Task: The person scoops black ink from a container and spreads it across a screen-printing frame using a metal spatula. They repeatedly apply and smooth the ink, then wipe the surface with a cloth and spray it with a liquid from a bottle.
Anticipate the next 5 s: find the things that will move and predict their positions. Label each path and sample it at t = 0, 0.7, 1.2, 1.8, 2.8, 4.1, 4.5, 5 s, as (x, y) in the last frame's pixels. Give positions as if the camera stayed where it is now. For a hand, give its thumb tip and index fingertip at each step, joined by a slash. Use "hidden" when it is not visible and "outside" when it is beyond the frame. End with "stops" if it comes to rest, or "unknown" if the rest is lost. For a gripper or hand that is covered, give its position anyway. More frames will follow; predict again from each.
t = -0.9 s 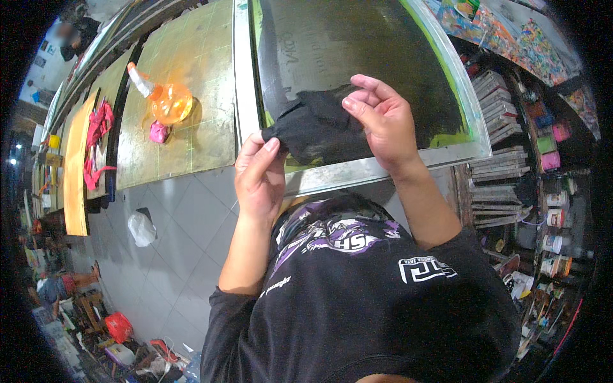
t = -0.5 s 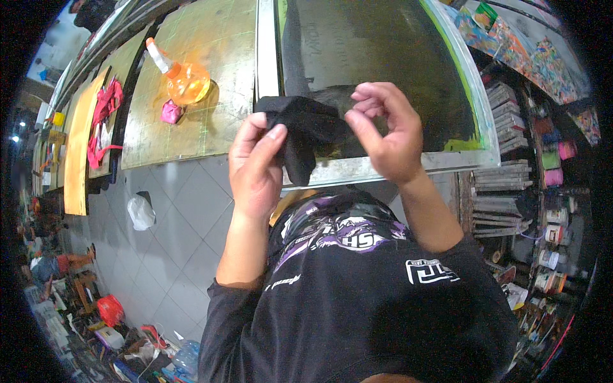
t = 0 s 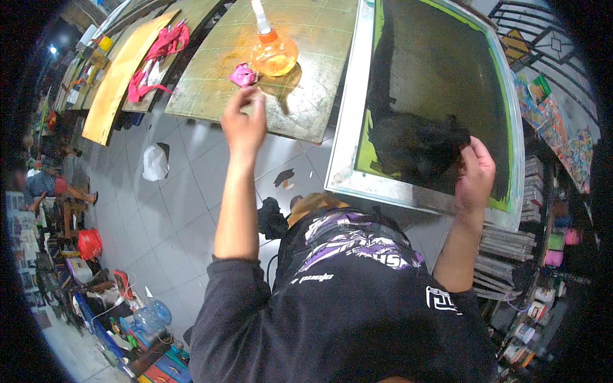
black cloth: (421, 146) (305, 87) (260, 92) (219, 95) (240, 75) (205, 90) (218, 94) (222, 108)
small pink rag: (243, 75) (237, 91) (253, 103) hidden (251, 58) (213, 72) (216, 74) (221, 95)
left hand: (265, 98)/(258, 90) (241, 100)/(240, 74) (264, 113)/(252, 105) (216, 87)/(225, 77) (237, 67)/(251, 57) (195, 89)/(208, 77) (207, 95)/(217, 80) (235, 115)/(211, 89)
right hand: (461, 145)/(458, 133) (328, 85)/(323, 72) (258, 100)/(264, 83) (242, 118)/(235, 95) (318, 131)/(324, 108) (294, 117)/(297, 96) (319, 133)/(320, 111) (325, 145)/(317, 125)

